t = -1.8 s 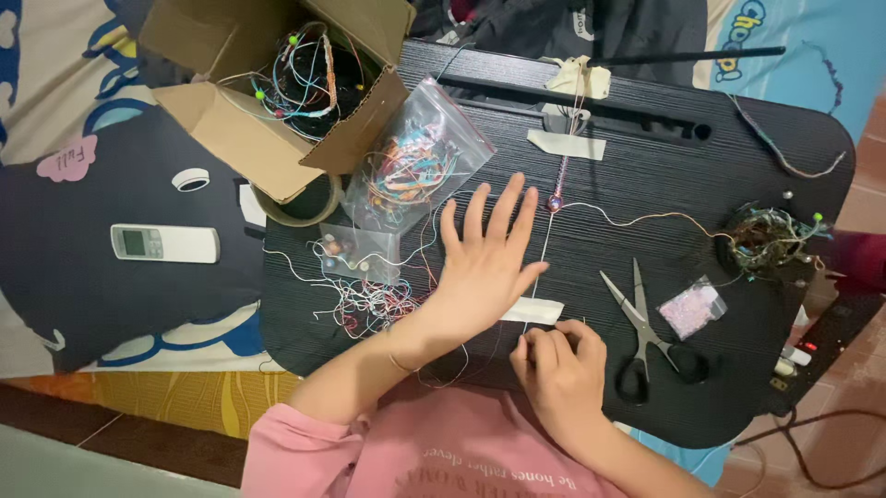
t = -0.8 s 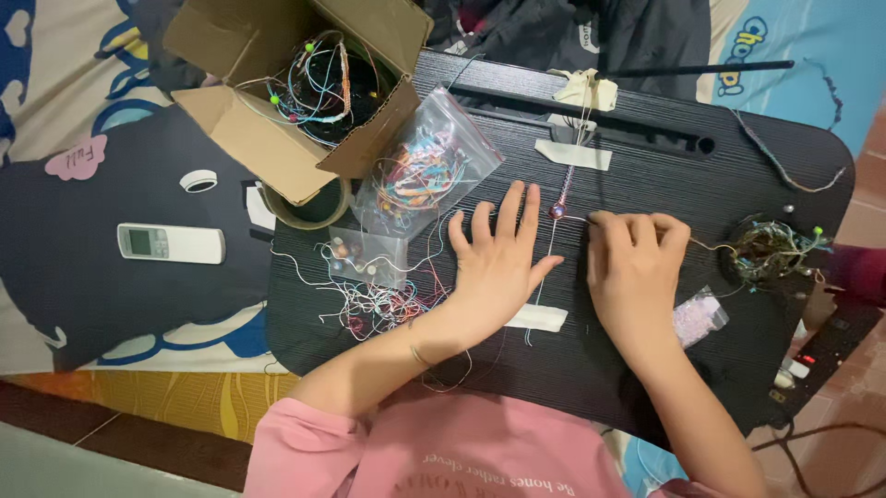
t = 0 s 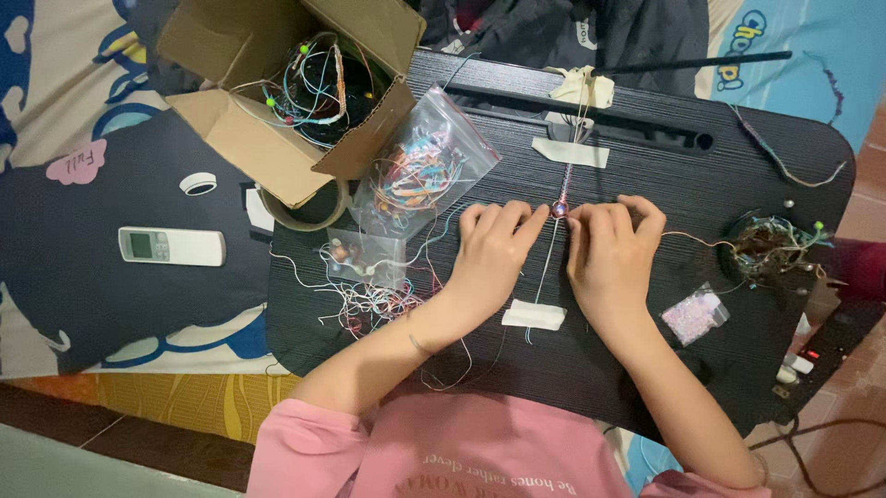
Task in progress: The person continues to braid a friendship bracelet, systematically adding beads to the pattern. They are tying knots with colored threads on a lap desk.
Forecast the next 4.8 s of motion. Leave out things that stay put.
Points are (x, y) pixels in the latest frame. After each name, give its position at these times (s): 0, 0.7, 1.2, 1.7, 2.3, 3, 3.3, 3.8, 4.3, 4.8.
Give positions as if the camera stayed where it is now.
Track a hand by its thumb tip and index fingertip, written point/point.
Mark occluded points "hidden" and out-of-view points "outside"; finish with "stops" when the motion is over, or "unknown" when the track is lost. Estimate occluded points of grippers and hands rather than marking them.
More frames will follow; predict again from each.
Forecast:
left hand: (522, 229)/(545, 212) (531, 213)/(529, 214) (542, 213)/(537, 205) (552, 215)/(554, 208) (553, 210)/(561, 208) (561, 206)/(564, 208) (564, 206)/(566, 211) (566, 202)/(564, 195) (556, 217)/(562, 199) (546, 206)/(562, 194)
right hand: (577, 215)/(578, 219) (586, 215)/(589, 224) (587, 218)/(582, 226) (573, 218)/(571, 206) stops

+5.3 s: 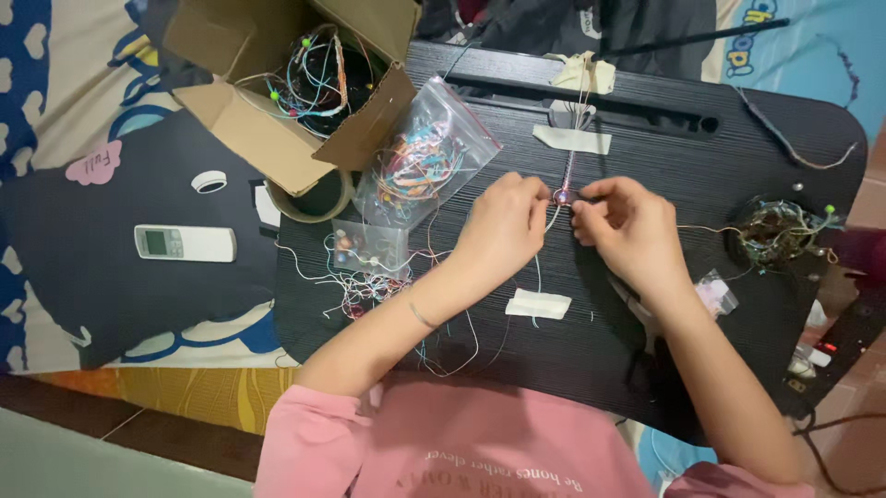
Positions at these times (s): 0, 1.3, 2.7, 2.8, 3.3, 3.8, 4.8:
left hand: (539, 203)/(546, 197) (527, 214)/(557, 175) (536, 304)/(545, 265) (534, 297)/(540, 270) (527, 312)/(534, 289) (524, 265)/(543, 230) (527, 191)/(521, 200)
right hand: (574, 206)/(577, 194) (584, 258)/(581, 248) (529, 333)/(540, 334) (550, 315)/(558, 307) (554, 297)/(541, 282) (597, 253)/(591, 231) (608, 204)/(606, 209)

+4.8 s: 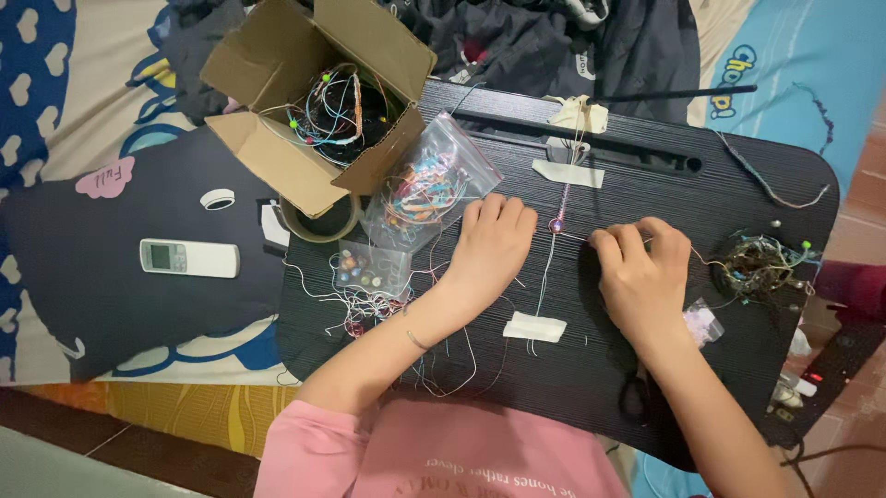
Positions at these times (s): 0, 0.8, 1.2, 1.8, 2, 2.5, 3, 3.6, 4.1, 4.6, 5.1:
left hand: (525, 219)/(520, 227) (530, 250)/(539, 222) (536, 312)/(546, 291) (558, 303)/(563, 304) (562, 316)/(570, 322) (516, 245)/(507, 224) (521, 219)/(527, 220) (506, 225)/(507, 240) (520, 273)/(525, 274) (511, 313)/(532, 293) (524, 324)/(546, 275)
right hand: (601, 233)/(599, 238) (570, 294)/(554, 274) (609, 267)/(606, 262) (581, 343)/(576, 344) (591, 298)/(568, 275) (567, 272)/(566, 270) (551, 270)/(560, 264) (558, 263)/(562, 264) (548, 272)/(562, 271) (557, 264)/(565, 267) (570, 267)/(561, 268)

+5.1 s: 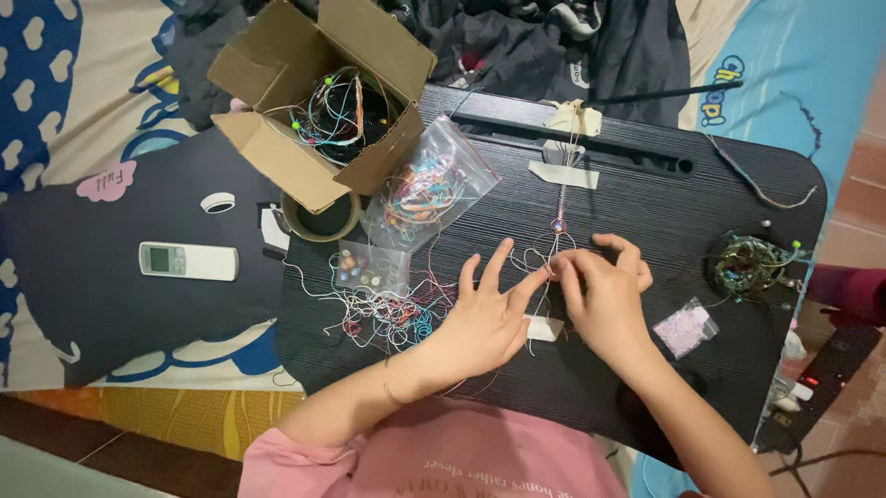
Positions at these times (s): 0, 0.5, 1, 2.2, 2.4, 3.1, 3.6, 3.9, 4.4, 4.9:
left hand: (522, 322)/(543, 273) (521, 325)/(542, 278) (526, 327)/(542, 286) (523, 254)/(521, 252) (509, 256)/(515, 236) (390, 240)/(390, 223) (435, 255)/(427, 238) (441, 259)/(434, 241) (460, 270)/(456, 247) (517, 347)/(511, 335)
right hand: (566, 265)/(558, 267) (566, 263)/(560, 259) (562, 263)/(559, 256) (578, 267)/(583, 262) (588, 274)/(582, 267) (770, 275)/(751, 261) (545, 345)/(528, 348) (534, 334)/(527, 339) (533, 351)/(531, 345) (551, 335)/(543, 346)

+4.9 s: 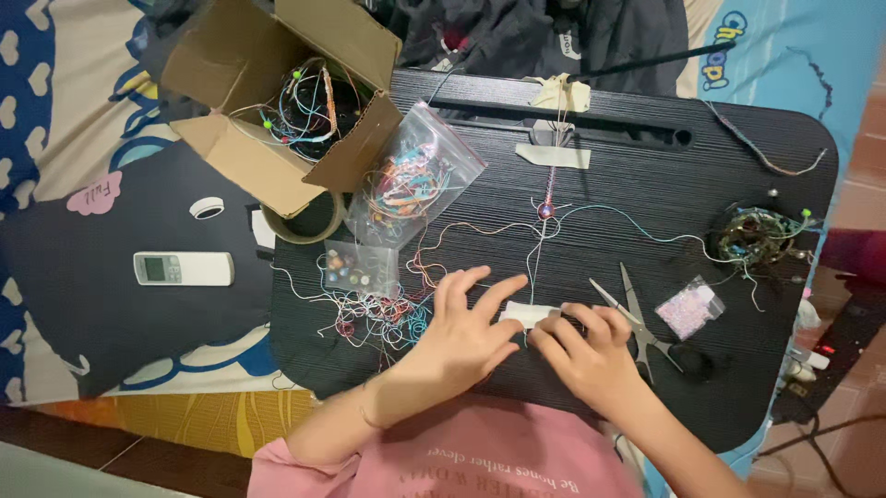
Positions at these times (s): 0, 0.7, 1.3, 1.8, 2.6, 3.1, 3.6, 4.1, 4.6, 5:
left hand: (513, 339)/(506, 327) (514, 238)/(524, 219) (496, 211)/(502, 215) (458, 222)/(474, 222) (475, 222)/(486, 200) (534, 212)/(528, 212) (537, 217)/(536, 204) (526, 216)/(522, 210) (528, 209)/(522, 212) (523, 216)/(516, 219)
right hand: (547, 325)/(540, 336) (584, 250)/(571, 231) (595, 214)/(602, 213) (632, 211)/(632, 227) (614, 225)/(624, 213) (568, 207)/(565, 206) (561, 213)/(558, 205) (570, 216)/(568, 208) stops

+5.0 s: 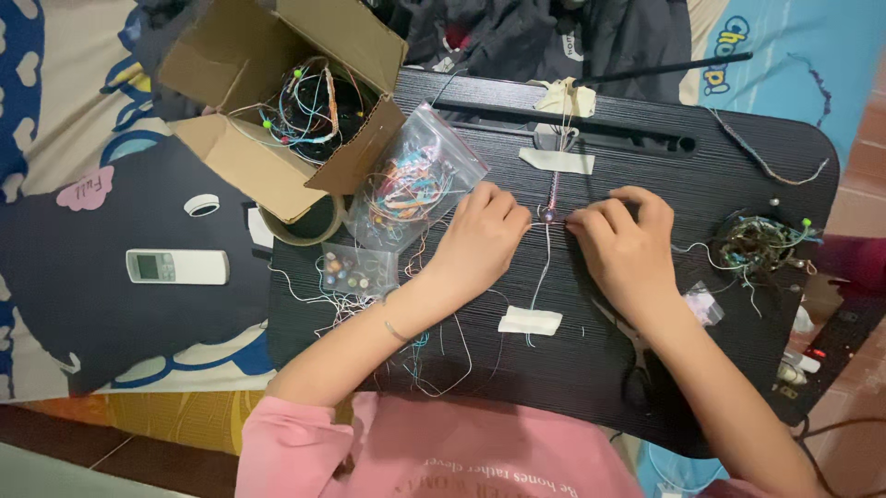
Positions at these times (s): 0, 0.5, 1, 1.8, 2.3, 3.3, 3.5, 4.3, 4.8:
left hand: (527, 221)/(520, 224) (535, 218)/(537, 211) (540, 219)/(546, 208) (540, 221)/(537, 218) (536, 209)/(548, 203) (542, 227)/(546, 205) (539, 229)/(545, 204) (547, 218)/(549, 206) (550, 216)/(546, 209)
right hand: (573, 220)/(577, 217) (558, 223)/(562, 215) (562, 224)/(567, 216) (560, 223)/(566, 212) (557, 222)/(563, 207) (561, 229)/(559, 227) (564, 230)/(560, 221) (553, 229)/(556, 212) (577, 152)/(569, 152)

